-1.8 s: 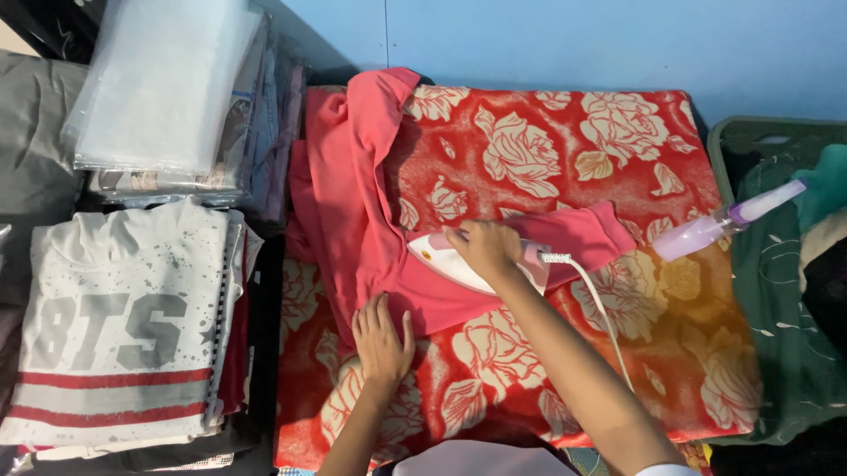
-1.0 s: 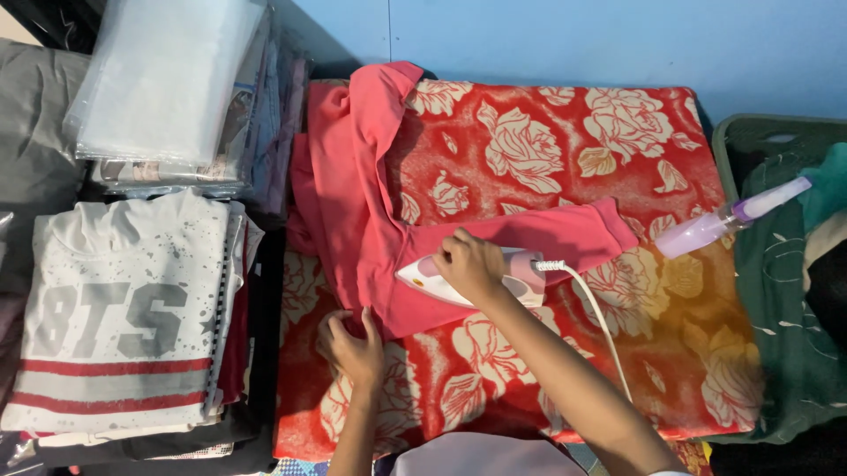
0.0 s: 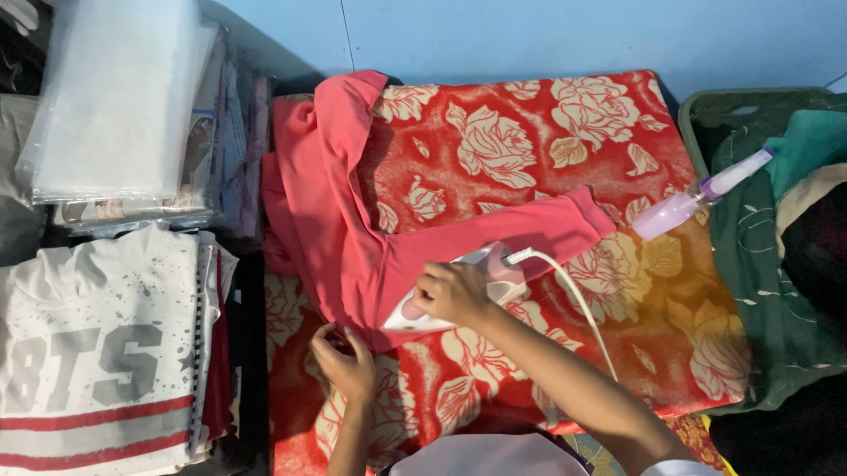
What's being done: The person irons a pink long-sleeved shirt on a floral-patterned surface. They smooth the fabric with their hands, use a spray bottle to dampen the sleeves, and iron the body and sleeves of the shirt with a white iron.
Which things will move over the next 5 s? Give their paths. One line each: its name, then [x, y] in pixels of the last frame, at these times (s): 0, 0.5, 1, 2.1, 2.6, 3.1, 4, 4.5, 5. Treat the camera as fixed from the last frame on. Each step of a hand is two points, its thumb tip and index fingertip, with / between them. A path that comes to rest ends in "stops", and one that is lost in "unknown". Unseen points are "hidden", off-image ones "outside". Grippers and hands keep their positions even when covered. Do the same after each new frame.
white and pink iron: [458, 290] [546, 260] [507, 263] [458, 265] [464, 259] [470, 254] [464, 278] [488, 284] [523, 269]
left hand: [344, 333]/[334, 328] [348, 325]/[335, 324] [381, 323]/[340, 319] [377, 322]/[340, 319] [377, 324]/[341, 320] [377, 323]/[342, 319] [347, 336]/[341, 325] stops
right hand: [423, 284]/[425, 288] [523, 236]/[528, 243] [479, 246]/[486, 255] [421, 241]/[430, 248] [428, 235]/[436, 241] [436, 222]/[444, 229] [430, 258]/[437, 268] [455, 265]/[456, 273] [488, 252]/[494, 259]

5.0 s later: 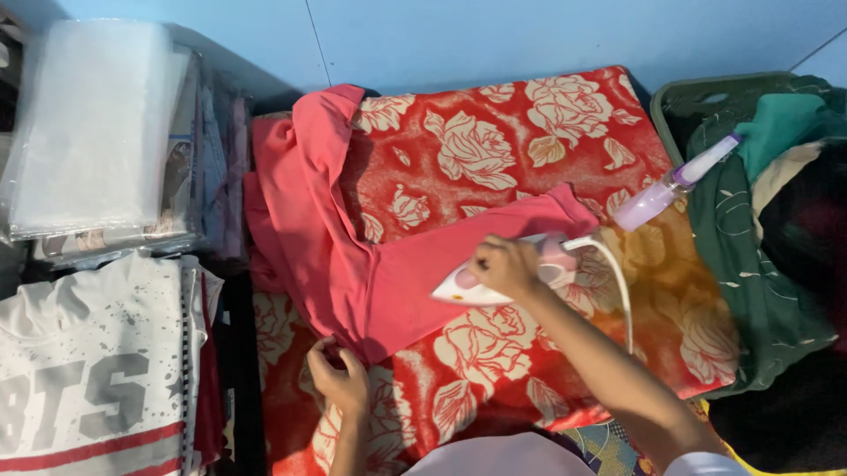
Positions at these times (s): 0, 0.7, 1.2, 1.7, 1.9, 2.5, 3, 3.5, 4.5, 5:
white and pink iron: [508, 271] [549, 258] [511, 266] [466, 279] [461, 295] [439, 286] [524, 250] [468, 309] [598, 298] [545, 267]
left hand: [336, 353]/[332, 343] [336, 355]/[335, 344] [338, 353]/[336, 341] [338, 353]/[336, 342] [338, 353]/[337, 341] [340, 353]/[339, 342] [344, 351]/[340, 340] [346, 348]/[337, 340] [350, 369]/[355, 358] [431, 297]/[400, 263]
right hand: [473, 257]/[479, 264] [523, 224]/[531, 236] [484, 232]/[490, 247] [431, 262]/[440, 268] [426, 289]/[434, 298] [401, 269]/[410, 276] [499, 209]/[504, 216] [428, 295]/[436, 303] [565, 259]/[586, 259] [510, 238]/[527, 231]

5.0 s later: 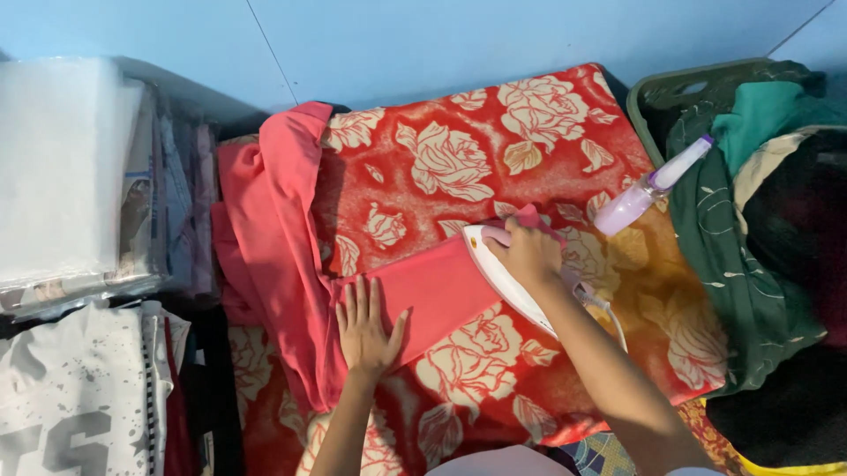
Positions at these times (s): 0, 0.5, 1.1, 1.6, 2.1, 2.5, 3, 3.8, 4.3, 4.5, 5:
white and pink iron: [521, 275] [496, 285] [551, 287] [577, 259] [557, 266] [501, 275] [521, 280] [627, 313] stops
pink long-sleeved shirt: [300, 264] [300, 264] [300, 264] [300, 264] [300, 264] [300, 264] [300, 264] [299, 270] [334, 116] [461, 115] [464, 163]
left hand: [408, 313]/[373, 280] [405, 316]/[366, 283] [406, 315]/[366, 283] [407, 316]/[367, 284] [405, 322]/[365, 290] [404, 327]/[362, 293] [395, 385]/[377, 361] [309, 370]/[304, 384] [381, 30]/[350, 7] [564, 143]/[537, 122] [400, 329]/[386, 332]
right hand: [484, 246]/[503, 237] [457, 279]/[471, 263] [526, 255]/[541, 247] [544, 220]/[567, 212] [524, 241]/[544, 234] [465, 254]/[489, 241] [481, 246]/[508, 235] [498, 316]/[509, 253] [415, 313]/[415, 304] [409, 326]/[406, 317] [423, 348]/[424, 348]

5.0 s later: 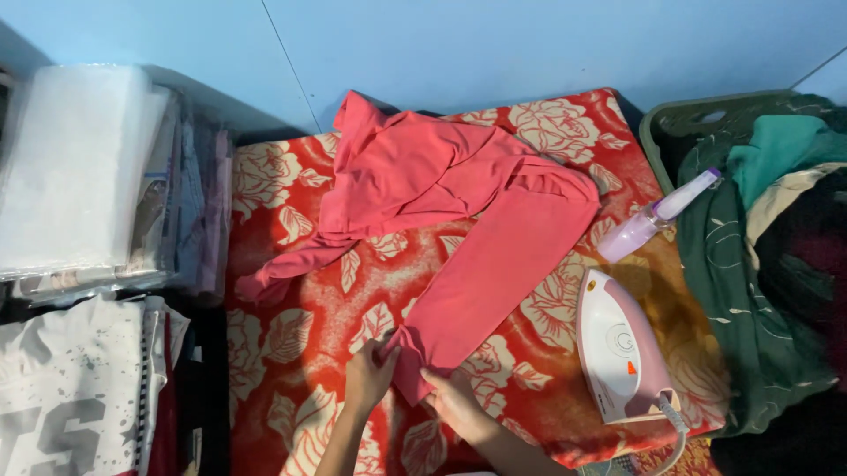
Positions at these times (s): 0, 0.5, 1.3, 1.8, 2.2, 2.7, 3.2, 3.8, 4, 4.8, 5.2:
white and pink iron: [623, 348] [623, 348] [623, 348] [623, 348] [623, 348] [623, 348] [506, 317] [483, 320] [467, 356] [440, 366] [436, 351]
pink long-sleeved shirt: [470, 188] [475, 193] [471, 193] [469, 194] [470, 196] [463, 196] [454, 198] stops
purple spray bottle: [652, 219] [659, 219] [588, 395] [589, 417] [719, 261] [702, 269] stops
left hand: [398, 349]/[385, 351] [403, 355]/[386, 356] [398, 358]/[377, 346] [396, 361]/[375, 347] [396, 355]/[382, 347] [389, 352]/[387, 349] [383, 357]/[379, 350] [414, 370]/[398, 341] [425, 379]/[398, 343] stops
right hand: [420, 370]/[421, 370] [651, 186]/[703, 185] [567, 338]/[562, 328] [564, 365]/[559, 355] [746, 227]/[785, 217] [667, 301]/[690, 306] [492, 284]/[501, 260] [463, 290]/[471, 267] [447, 324]/[453, 299] [418, 332]/[418, 310] [412, 319]/[415, 293]

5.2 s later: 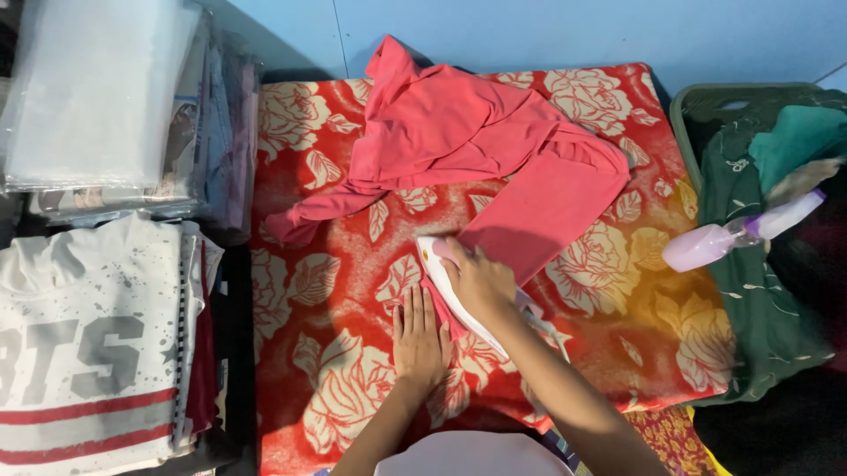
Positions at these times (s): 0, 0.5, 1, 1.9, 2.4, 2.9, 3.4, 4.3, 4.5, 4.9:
white and pink iron: [472, 294] [467, 340] [463, 344] [503, 359] [508, 369] [531, 358] [559, 325] [557, 327] stops
left hand: [447, 325]/[426, 290] [393, 329]/[358, 306] [387, 330]/[359, 307] [385, 333]/[358, 308] [384, 335]/[359, 308] [395, 333]/[365, 307] [457, 337]/[456, 327] [453, 338]/[455, 335] [461, 345]/[451, 344] [461, 325]/[438, 287]
right hand: [446, 264]/[449, 241] [435, 313]/[437, 297] [431, 322]/[428, 295] [482, 344]/[469, 313] [489, 368]/[474, 338] [511, 338]/[508, 308] [503, 315]/[497, 306] [472, 324]/[471, 328] [474, 322]/[473, 324] [533, 298]/[553, 274]

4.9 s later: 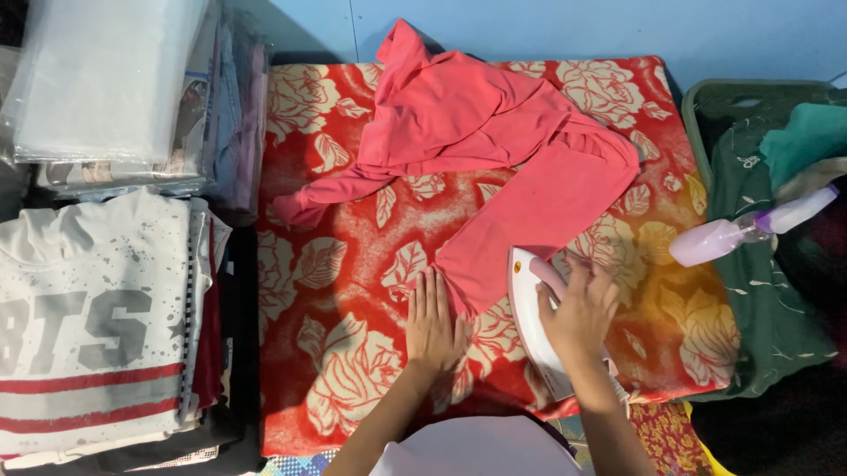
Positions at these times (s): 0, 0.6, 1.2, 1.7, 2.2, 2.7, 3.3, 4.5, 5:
white and pink iron: [556, 320] [464, 333] [506, 320] [522, 276] [504, 272] [494, 303] [482, 296] [539, 246] [562, 239]
left hand: [464, 316]/[442, 277] [373, 304]/[343, 283] [413, 302]/[390, 287] [417, 290]/[404, 295] [430, 297]/[410, 277] [450, 309]/[425, 276] [450, 309]/[426, 276] [443, 293]/[418, 266] [477, 241]/[462, 237]
right hand: [537, 290]/[558, 266] [441, 307]/[447, 281] [491, 285]/[493, 262] [496, 252]/[502, 237] [475, 239]/[491, 230] [471, 278]/[466, 257] [456, 268]/[455, 245] [525, 228]/[533, 232] [545, 235]/[556, 239]

